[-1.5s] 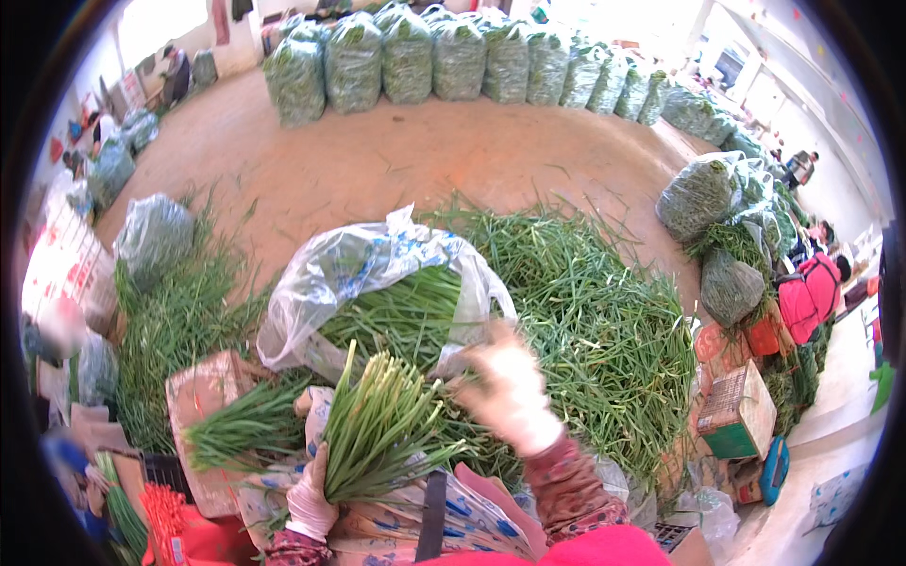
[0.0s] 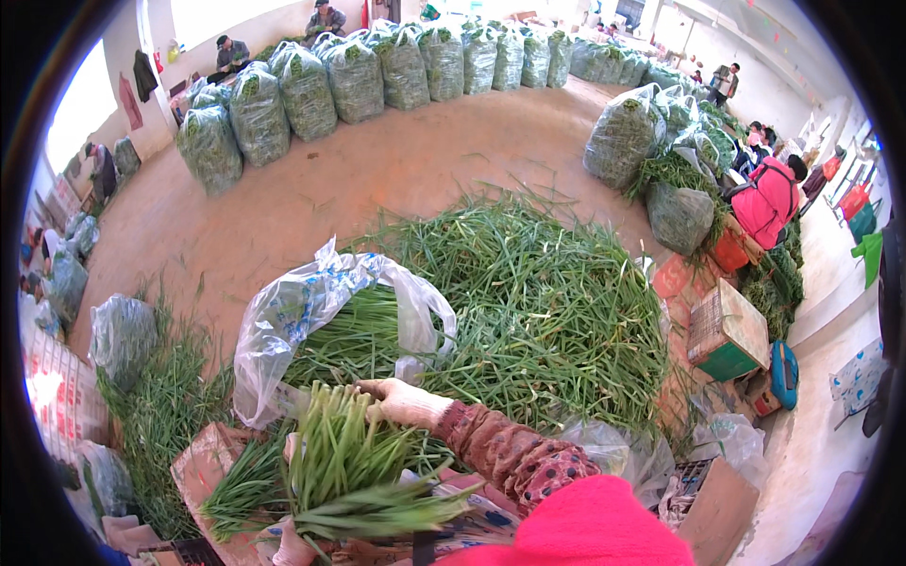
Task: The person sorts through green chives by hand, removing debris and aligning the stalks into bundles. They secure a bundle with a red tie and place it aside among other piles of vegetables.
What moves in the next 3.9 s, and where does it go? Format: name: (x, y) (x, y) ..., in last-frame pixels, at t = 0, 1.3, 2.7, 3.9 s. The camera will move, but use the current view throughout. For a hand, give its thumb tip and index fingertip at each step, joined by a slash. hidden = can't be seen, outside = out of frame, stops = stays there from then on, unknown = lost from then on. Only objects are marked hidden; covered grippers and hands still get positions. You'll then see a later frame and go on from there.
bunch of green chives: (344, 460) (324, 485) (350, 495) (350, 494)
left hand: (332, 539)/(322, 504) (333, 555)/(342, 518) (358, 559)/(352, 519) (363, 558)/(352, 516)
right hand: (361, 420)/(345, 389) (397, 337)/(383, 328) (381, 337)/(346, 339) (311, 376)/(296, 386)

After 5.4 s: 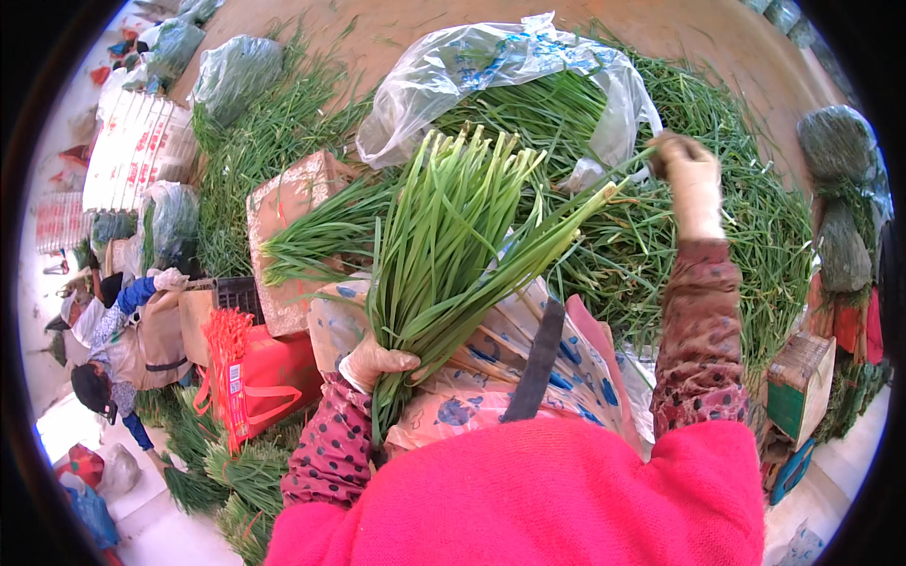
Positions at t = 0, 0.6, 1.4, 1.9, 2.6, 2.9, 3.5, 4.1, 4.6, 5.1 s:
bunch of green chives: (442, 262) (430, 265) (390, 263) (317, 216) (411, 241) (432, 268) (428, 303) (455, 273) (448, 274) (450, 280)
left hand: (417, 362)/(439, 315) (406, 367)/(430, 320) (384, 357)/(394, 300) (342, 322)/(348, 269) (331, 324)/(370, 248) (377, 375)/(388, 305) (353, 382)/(313, 293) (462, 300)/(423, 242) (438, 278)/(422, 247) (416, 267)/(413, 249)
right hand: (662, 139)/(658, 137) (583, 158)/(578, 149) (582, 169)/(571, 165) (493, 151)/(471, 172) (438, 145)/(387, 154) (443, 140)/(384, 154) (454, 158)/(392, 182) (528, 150)/(519, 137) (492, 227)/(481, 206) (628, 178)/(627, 154)

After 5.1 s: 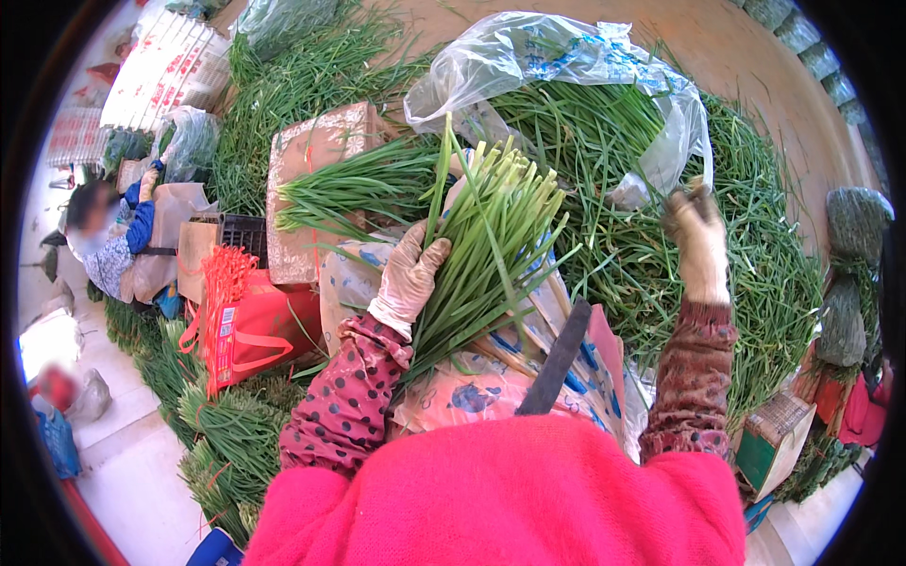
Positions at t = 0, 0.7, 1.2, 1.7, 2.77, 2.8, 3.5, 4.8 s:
bunch of green chives: (478, 262) (481, 264) (486, 273) (473, 277) (485, 241) (489, 238) hidden (460, 305)
left hand: (447, 242)/(445, 223) (432, 258)/(438, 241) (449, 260)/(450, 225) (465, 256)/(483, 229) (491, 283)/(463, 191) (492, 282)/(464, 189) (415, 242)/(389, 169) (327, 239)/(404, 171)
right hand: (674, 203)/(675, 180) (568, 199)/(553, 188) (644, 178)/(634, 170) (564, 249)/(559, 178) (477, 242)/(485, 185) (474, 234)/(480, 184) unknown

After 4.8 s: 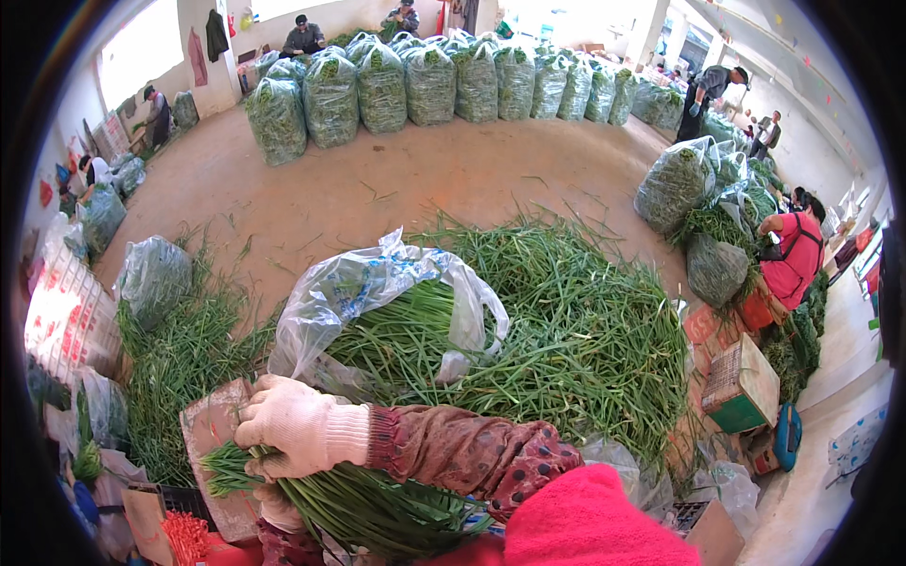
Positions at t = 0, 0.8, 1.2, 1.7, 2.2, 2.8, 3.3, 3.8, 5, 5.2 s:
bunch of green chives: (354, 502) (262, 505) (229, 510) (209, 525) (129, 469) (146, 417) (189, 451) (234, 444) (269, 423) (269, 423)
left hand: (256, 487)/(284, 432) (199, 468)/(198, 441) (175, 491)/(160, 442) (146, 523)/(128, 485) (142, 458)/(98, 428) (172, 408)/(186, 384) (226, 438)/(233, 433) (241, 484)/(221, 466) (235, 502)/(218, 461) (234, 501)/(216, 462)
right hand: (264, 469)/(256, 446) (328, 448)/(316, 435) (277, 406)/(270, 369) (369, 497)/(369, 482) (223, 512)/(164, 415) (237, 408)/(206, 367) (240, 435)/(222, 403) (249, 471)/(237, 455) (457, 339)/(468, 300) (457, 341)/(461, 304)

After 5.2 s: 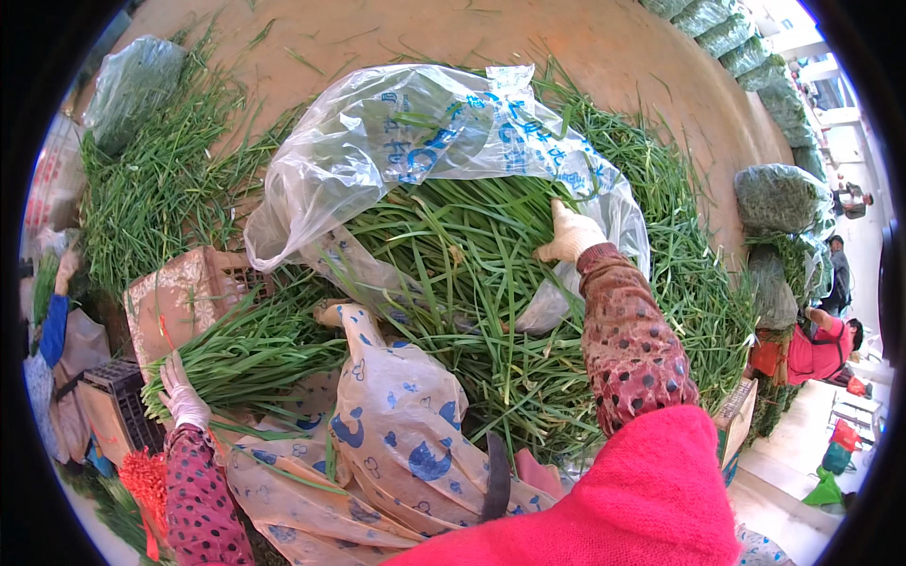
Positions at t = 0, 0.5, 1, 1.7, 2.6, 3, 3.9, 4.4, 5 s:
bunch of green chives: (495, 209) (497, 213) (511, 196) (489, 203) (496, 204) (498, 210) (496, 208) (491, 205) (704, 198)
left hand: (192, 401)/(170, 351) (189, 388)/(172, 346) (196, 399)/(174, 342) (559, 306)/(564, 295) (558, 284)/(560, 273) (539, 302)/(537, 275) (524, 307)/(532, 256) (541, 281)/(541, 266) (534, 312)/(541, 273)
right hand: (541, 254)/(561, 202) (540, 262)/(556, 230) (561, 218)/(572, 186) (529, 223)/(534, 208) (534, 253)/(554, 188) (543, 236)/(542, 192) (557, 249)/(556, 182) (556, 258)/(546, 194) (759, 395)/(750, 330)

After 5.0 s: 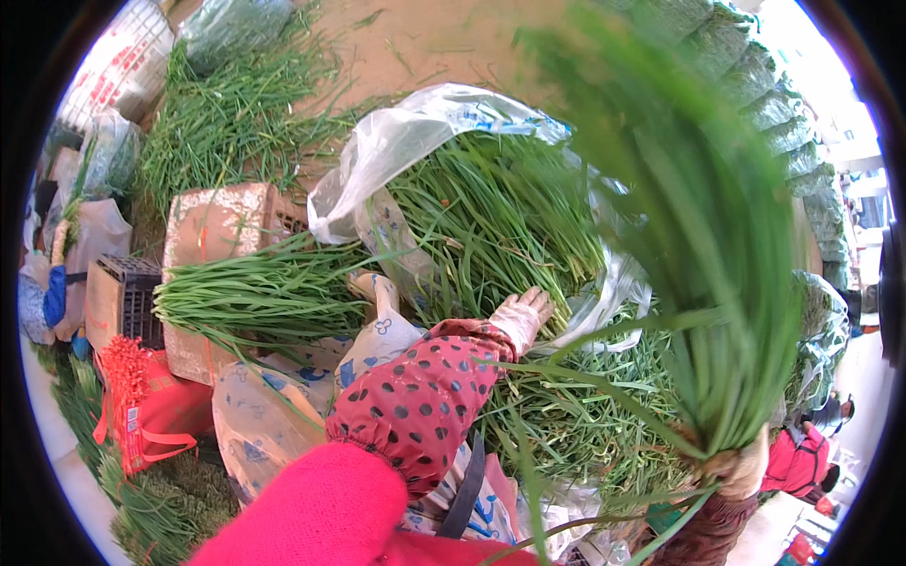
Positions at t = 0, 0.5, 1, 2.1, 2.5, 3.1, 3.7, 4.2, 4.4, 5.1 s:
bunch of green chives: (701, 255) (536, 260) (491, 301) (462, 265) (456, 260) (503, 281) (482, 444) (570, 403) (568, 420) (449, 486)
left hand: (537, 337)/(553, 306) (539, 372)/(534, 361) (512, 351)/(516, 331) (501, 290)/(520, 214) (469, 241)/(499, 231) (512, 454)/(512, 379) (515, 423)/(560, 389) (531, 469)/(548, 447) (499, 509)/(519, 464) (364, 562)/(388, 533)
right hand: (722, 437)/(724, 386) (529, 349)/(550, 305) (482, 443)/(538, 372) (500, 330)/(531, 214) (477, 315)/(549, 205) (501, 254)/(515, 223) (459, 460)/(477, 427) (524, 559)/(517, 532) (567, 498)/(495, 453) (605, 381)/(604, 370)

